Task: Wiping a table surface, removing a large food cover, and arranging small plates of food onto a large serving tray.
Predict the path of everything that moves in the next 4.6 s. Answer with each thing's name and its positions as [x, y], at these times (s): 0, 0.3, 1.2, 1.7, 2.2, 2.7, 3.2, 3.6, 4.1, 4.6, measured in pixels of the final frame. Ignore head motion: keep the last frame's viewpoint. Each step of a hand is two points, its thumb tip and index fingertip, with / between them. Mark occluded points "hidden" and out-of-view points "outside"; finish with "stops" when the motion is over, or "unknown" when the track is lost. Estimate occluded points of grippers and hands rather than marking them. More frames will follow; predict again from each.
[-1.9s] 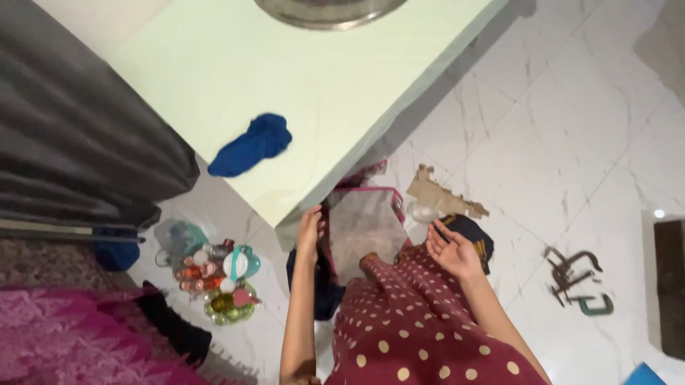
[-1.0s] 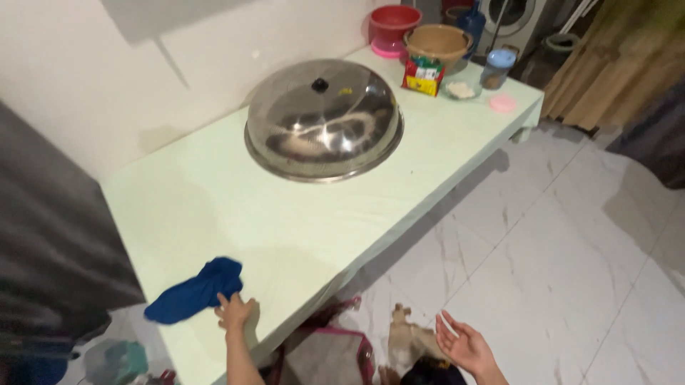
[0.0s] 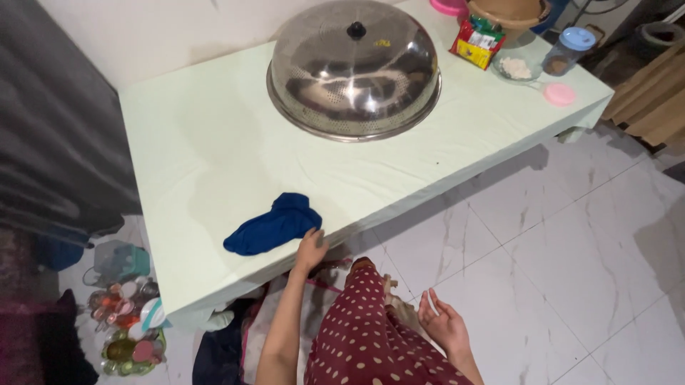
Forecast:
blue cloth: [276, 227] [276, 224] [346, 205] [344, 194] [348, 187] [408, 157] [483, 132] [522, 106] [517, 117] [528, 135]
left hand: [328, 241]/[324, 228] [291, 239]/[259, 219] [351, 224]/[342, 203] [331, 205]/[335, 197] [321, 187]/[326, 180] [382, 147]/[381, 147] [445, 136]/[441, 131] [462, 162]/[448, 143] [467, 207]/[447, 196] [486, 200]/[472, 192]
right hand: [436, 302]/[429, 291] [434, 297]/[428, 284] [410, 243]/[401, 242] [334, 216]/[328, 193] [333, 209]/[318, 191] [395, 171]/[383, 161] [471, 152]/[462, 135] [506, 119]/[504, 103] [498, 128]/[498, 111] [518, 151]/[505, 140]

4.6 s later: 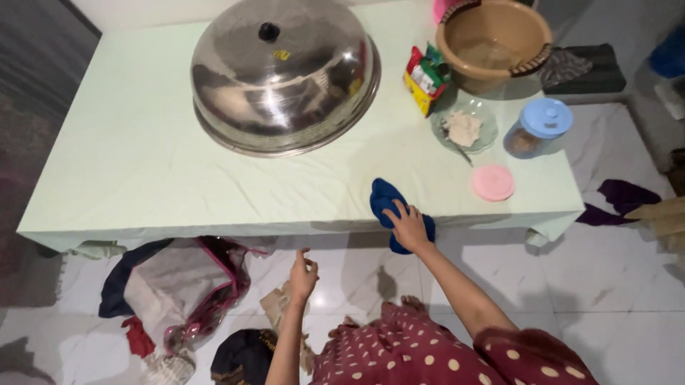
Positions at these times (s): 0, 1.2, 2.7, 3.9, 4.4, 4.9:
blue cloth: [400, 216] [451, 263] [349, 204] [264, 175] [338, 175] [343, 174]
left hand: [314, 264]/[308, 248] [433, 246]/[426, 246] [267, 268]/[273, 260] [215, 151]/[222, 145] [265, 75]/[267, 62] [294, 42]/[291, 26]
right hand: [395, 227]/[384, 210] [452, 269]/[444, 233] [328, 216]/[335, 182] [258, 179]/[240, 166] [338, 169]/[338, 149] [341, 167]/[346, 148]

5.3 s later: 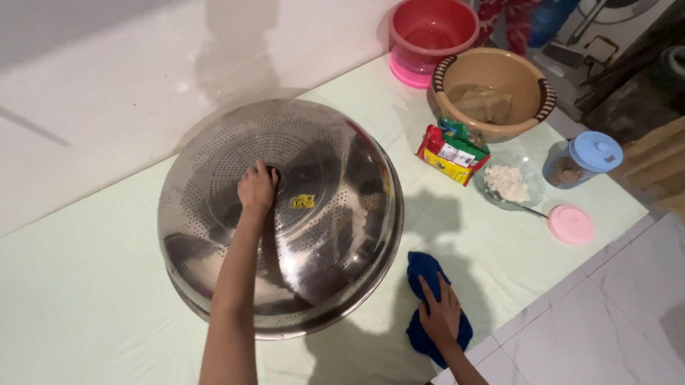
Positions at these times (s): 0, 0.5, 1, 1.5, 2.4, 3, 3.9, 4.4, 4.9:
blue cloth: [437, 308] [433, 309] [419, 312] [378, 348] [378, 346] [379, 343] [401, 334] [479, 283] [475, 280]
domed metal food cover: [279, 216] [257, 244] [154, 367] outside outside outside stops
left hand: [273, 170]/[261, 170] [229, 215]/[215, 216] outside outside outside outside [246, 354]/[237, 343] [321, 293]/[322, 285] [329, 273]/[324, 281]
right hand: [423, 301]/[421, 276] [421, 300]/[418, 276] [409, 302]/[408, 278] [371, 334]/[366, 313] [366, 334]/[366, 311] [369, 331]/[367, 309] [393, 328]/[380, 308] [469, 279]/[463, 256] [467, 279]/[461, 255]

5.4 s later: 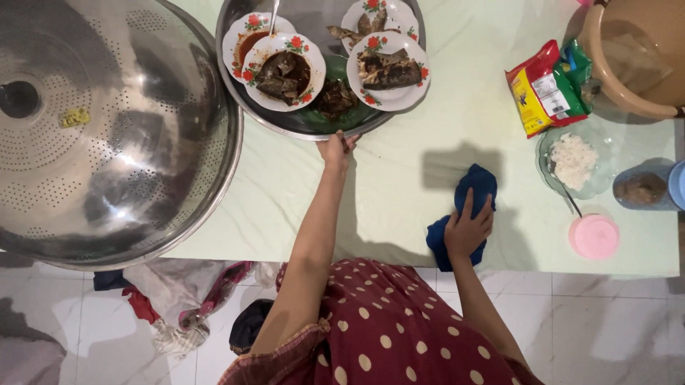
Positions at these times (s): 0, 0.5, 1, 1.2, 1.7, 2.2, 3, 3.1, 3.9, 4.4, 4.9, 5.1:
round metal serving tray: [321, 47] [325, 51] [343, 99] [343, 119] [337, 165] stops
floral plate of fish in dark sauce: [284, 73] [284, 73] [304, 129] [295, 146] [279, 180] [277, 179] [277, 180] [276, 181] [261, 180] [256, 68] [271, 42] [269, 47]
floral plate of red sauce with spoon: [255, 45] [255, 45] [276, 97] [277, 106] [274, 135] stops
floral plate of grilled fish: [389, 71] [389, 71] [411, 124] [402, 162] [372, 236] stops
floral plate of fried pieces: [377, 21] [377, 21] [396, 78] [397, 112] [388, 188] [382, 188] [388, 187] stops
left hand: [342, 130]/[339, 132] [350, 130]/[338, 132] [359, 188]/[353, 190] [338, 212]/[330, 211] [294, 257]/[285, 251] [247, 229]/[247, 220] [244, 194]/[246, 188] [243, 191]/[244, 185] [221, 185]/[225, 176] [221, 82]/[222, 74] [246, 62]/[248, 55] [248, 64]/[248, 59]
right hand: [458, 212]/[471, 189] [463, 215]/[473, 188] [463, 217]/[472, 190] [460, 216]/[472, 189] [460, 215]/[471, 189] [461, 213]/[470, 188] [448, 209]/[459, 193] [439, 213]/[445, 204] [403, 236]/[412, 226] [351, 199]/[357, 183] [332, 183]/[334, 172] [321, 174]/[334, 163]

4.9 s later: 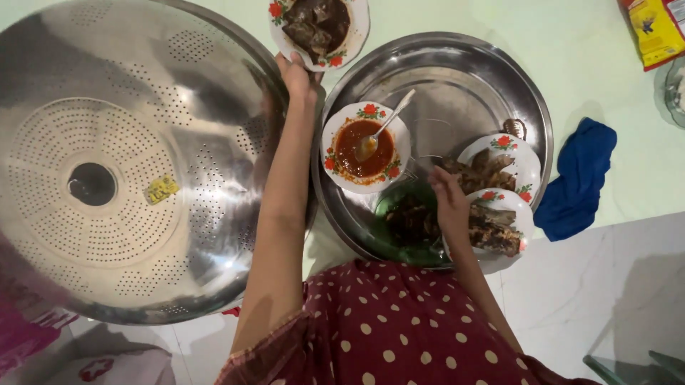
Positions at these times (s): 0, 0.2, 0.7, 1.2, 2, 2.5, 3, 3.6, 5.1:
round metal serving tray: [432, 150] [432, 150] [432, 150] [432, 150] [432, 150] [432, 150] [432, 150] [432, 150] [410, 151]
floral plate of fish in dark sauce: [319, 24] [315, 29] [306, 33] [306, 33] [306, 33] [306, 33] [306, 33] hidden hidden
floral plate of red sauce with spoon: [365, 148] [365, 148] [361, 146] [402, 36] [398, 7] hidden hidden hidden hidden
floral plate of grilled fish: [492, 229] [492, 229] [492, 229] [492, 229] [492, 229] [492, 229] [480, 229] [485, 234] [567, 147]
left hand: [293, 56]/[291, 46] [294, 57]/[289, 49] [307, 145]/[300, 121] [344, 184]/[310, 157] [359, 190]/[327, 156] [357, 195]/[332, 161] [414, 254]/[423, 243] [441, 245]/[438, 236] [409, 246]/[403, 245]
right hand: [440, 183]/[436, 168] [421, 174]/[426, 154] [400, 153]/[399, 149] [433, 55]/[441, 45] [481, 39]/[476, 25] [544, 222]/[544, 209] [522, 222]/[517, 215] [515, 218]/[508, 212] [610, 144]/[601, 144]

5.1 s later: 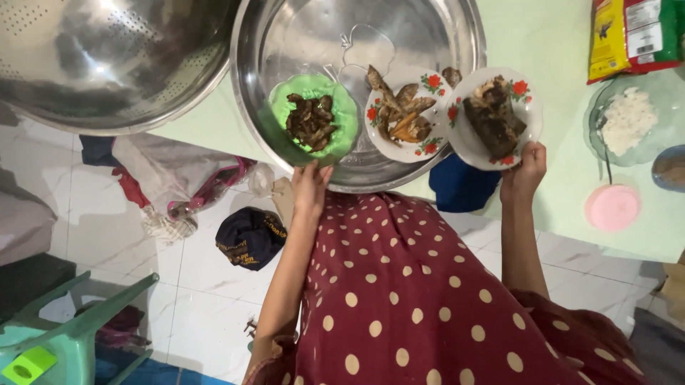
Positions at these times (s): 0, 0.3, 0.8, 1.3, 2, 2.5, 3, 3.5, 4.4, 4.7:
floral plate of grilled fish: [493, 119] [510, 40] outside outside stops
floral plate of fried pieces: [410, 114] [410, 114] [410, 114] [410, 114] [410, 114] [410, 114] [408, 116] [423, 105] [545, 45] [555, 41]
right hand: [533, 140]/[527, 139] [545, 68]/[542, 68] outside [432, 58]/[425, 57] [376, 83]/[381, 79] [450, 128]/[450, 122] [449, 102]/[447, 87] [470, 99]/[468, 99] [547, 89]/[549, 87] [510, 95]/[521, 91]

